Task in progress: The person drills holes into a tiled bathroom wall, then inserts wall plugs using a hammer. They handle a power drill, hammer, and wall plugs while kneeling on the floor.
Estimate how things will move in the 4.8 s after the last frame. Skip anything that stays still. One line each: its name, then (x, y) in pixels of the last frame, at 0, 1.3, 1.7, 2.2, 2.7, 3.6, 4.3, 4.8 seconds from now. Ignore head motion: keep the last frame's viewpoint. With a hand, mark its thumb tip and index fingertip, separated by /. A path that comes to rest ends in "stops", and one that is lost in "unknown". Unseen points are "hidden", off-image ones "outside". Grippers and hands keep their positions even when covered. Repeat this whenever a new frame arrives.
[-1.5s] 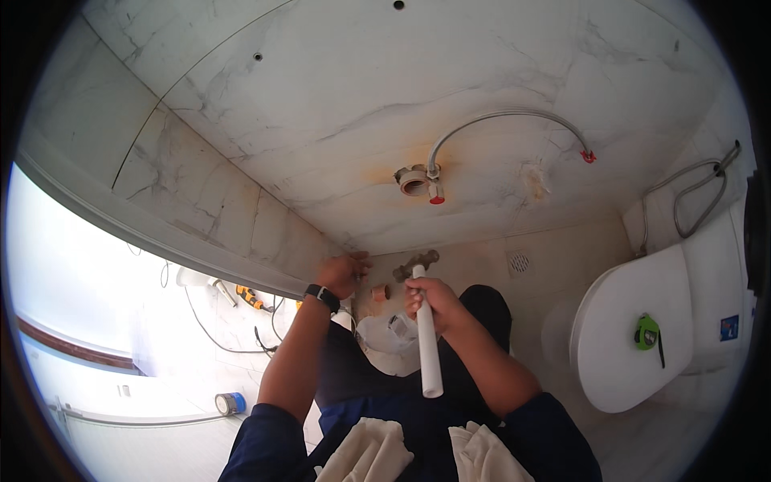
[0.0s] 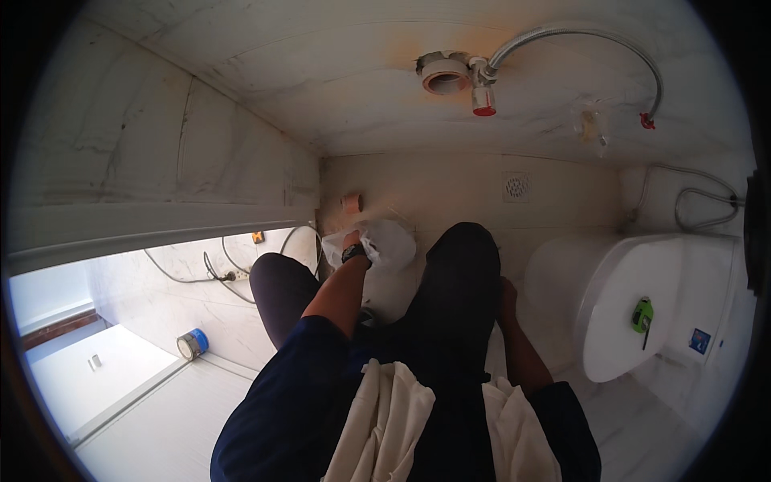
pale wooden stick with a nail: hidden (511, 299) (511, 299) (502, 256) hidden hidden hidden (555, 217)
metal bolt with washer: hidden (366, 245) (362, 240) outside hidden hidden hidden hidden
white plastic bag: (378, 245) (376, 273) stops
left hand: (369, 232)/(365, 235) (361, 246)/(360, 245) (366, 232)/(369, 241) (185, 13)/(213, 14) unknown
right hand: (489, 284)/(492, 280) (371, 277)/(378, 251) (475, 233)/(476, 226) (496, 261)/(500, 259) unknown

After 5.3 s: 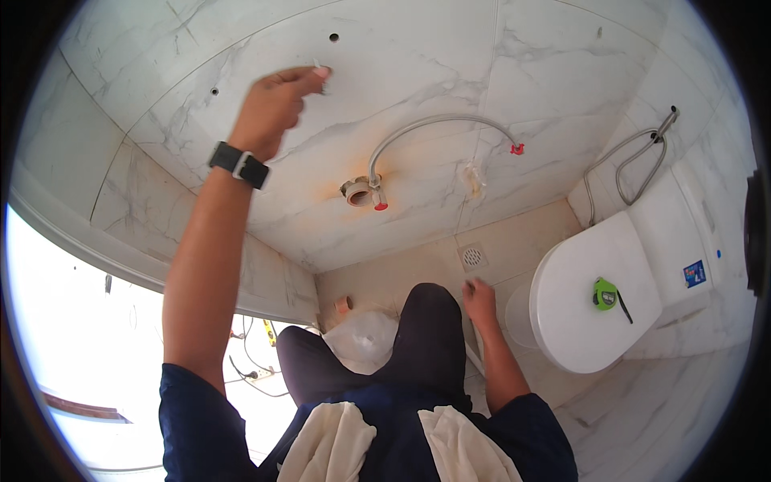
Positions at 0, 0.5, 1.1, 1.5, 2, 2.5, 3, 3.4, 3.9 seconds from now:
ball-peen hammer with white handle: (475, 360) (475, 360) (475, 360) (475, 360) (475, 360) (475, 360) (475, 352) (475, 348) (482, 301)
metal wall anchor sleeve: hidden (345, 161) (326, 169) (323, 161) (325, 167) (342, 164) (343, 153) (329, 73) (347, 46)
metal bolt with washer: (320, 72) (357, 141) (319, 157) (285, 159) (305, 190) hidden hidden hidden hidden
left hand: (320, 69)/(323, 71) (346, 126)/(360, 132) (306, 149)/(318, 142) (281, 160)/(293, 145) (322, 178)/(321, 154) (339, 169)/(344, 167) (336, 155)/(341, 155) (326, 77)/(338, 83) (341, 48)/(343, 52)
right hand: (463, 286)/(468, 284) (350, 158)/(355, 128) (338, 176)/(334, 157) (337, 161)/(323, 147) (336, 169)/(325, 149) (443, 241)/(445, 232) (461, 349)/(469, 343) (463, 337)/(472, 341) (475, 306)/(480, 317)

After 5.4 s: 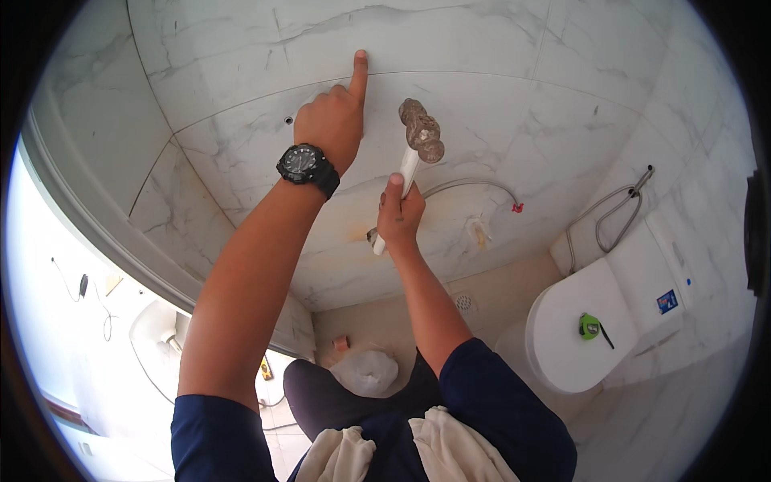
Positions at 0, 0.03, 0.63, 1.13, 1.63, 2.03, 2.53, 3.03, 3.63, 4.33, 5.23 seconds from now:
ball-peen hammer with white handle: (406, 175) (408, 168) (446, 175) (431, 185) (422, 196) (416, 191) (402, 166) (405, 179) (407, 176) (403, 168) (476, 339)
left hand: (352, 129)/(359, 55) (352, 128)/(358, 54) (351, 130)/(354, 52) (351, 131)/(354, 52) (352, 130)/(356, 53) (353, 130)/(357, 53) (352, 131)/(357, 55) (354, 127)/(357, 52) (353, 128)/(356, 54) (354, 130)/(356, 55) (366, 339)/(350, 327)
right hand: (396, 180)/(392, 197) (398, 178)/(391, 196) (428, 180)/(405, 194) (404, 194)/(394, 203) (409, 190)/(395, 201) (407, 183)/(392, 198) (408, 167)/(394, 189) (414, 175)/(399, 196) (406, 165)/(392, 189) (404, 164)/(395, 187) (469, 343)/(475, 356)

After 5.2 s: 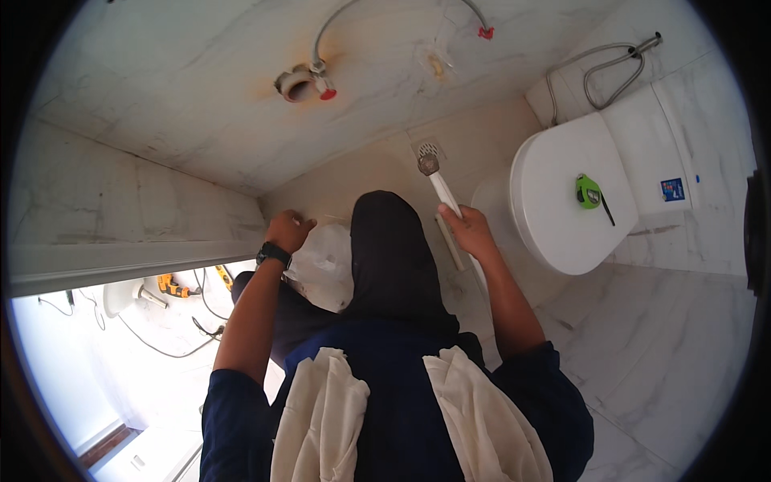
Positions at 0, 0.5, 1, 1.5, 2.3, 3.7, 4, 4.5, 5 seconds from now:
ball-peen hammer with white handle: (449, 205) (451, 238) (449, 238) (467, 261) (493, 289) hidden hidden hidden hidden
white plastic bag: (323, 264) (323, 264) (323, 264) (324, 259) (310, 263) (303, 254) (303, 248) (312, 246) (322, 251)
left hand: (315, 220)/(295, 209) (324, 264)/(290, 258) (310, 245)/(284, 265) (330, 254)/(319, 246) (314, 238)/(317, 242) (298, 272)/(296, 269) (299, 268)/(296, 263) (313, 251)/(304, 244) (326, 268)/(322, 265)
right hand: (441, 209)/(450, 223) (446, 240)/(456, 239) (445, 250)/(453, 246) (461, 273)/(469, 266) (485, 300)/(495, 295) (329, 244)/(327, 236) (327, 247)/(326, 237) (330, 249)/(328, 242) (358, 244)/(360, 242)

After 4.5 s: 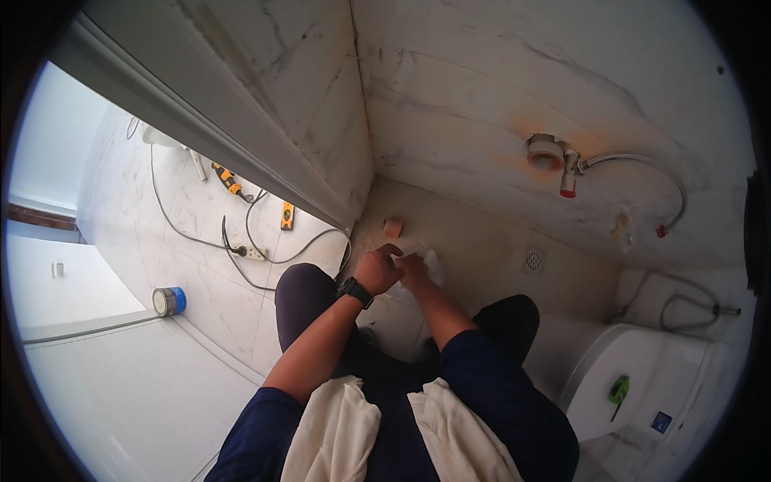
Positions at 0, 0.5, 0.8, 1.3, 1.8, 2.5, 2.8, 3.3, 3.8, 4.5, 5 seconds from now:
left hand: (402, 271)/(397, 256) (386, 283)/(384, 279) (411, 268)/(409, 257) (409, 251)/(412, 251) (388, 306)/(388, 299) (387, 311)/(387, 302) (394, 292)/(388, 290) (396, 281)/(393, 279) (401, 282)/(393, 280) stops
right hand: (396, 267)/(398, 259) (427, 287)/(429, 285) (422, 264)/(423, 268) (425, 279)/(426, 276) (411, 276)/(414, 272) (417, 280)/(419, 278) (420, 275)/(423, 271) (418, 296)/(418, 295) (422, 296)/(426, 275) (418, 283)/(419, 283) (414, 282)/(413, 281)

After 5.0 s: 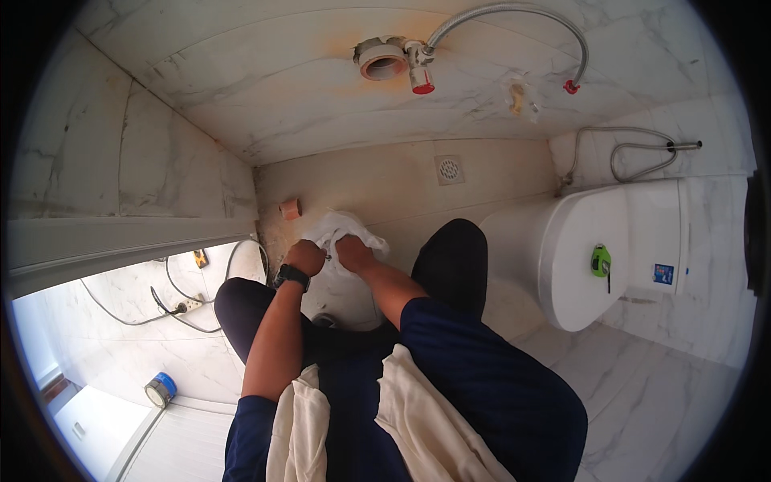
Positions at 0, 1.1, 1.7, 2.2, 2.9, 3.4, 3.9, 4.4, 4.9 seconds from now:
metal bolt with washer: hidden hidden (306, 192) (309, 192) (315, 195) (329, 204) (347, 213) (350, 217) (343, 208)
white plastic bag: (337, 236) (345, 244) (348, 286) stops
metal bolt with washer: hidden (347, 249) (335, 181) (337, 183) (343, 181) (362, 203) (362, 212) (374, 231) (368, 228)
left hand: (324, 251)/(315, 253) (330, 225)/(334, 234) (325, 198)/(327, 184) (329, 198)/(330, 182) (342, 199)/(346, 170) (360, 210)/(372, 200) (372, 222)/(377, 210) (361, 220)/(364, 204) (352, 214)/(355, 181)
right hand: (341, 249)/(341, 248) (343, 252)/(345, 256) (343, 172)/(346, 187) (349, 164)/(346, 187) (365, 168)/(364, 164) (364, 191)/(359, 185) (361, 206)/(365, 200) (364, 201)/(371, 203) (357, 205)/(363, 200)

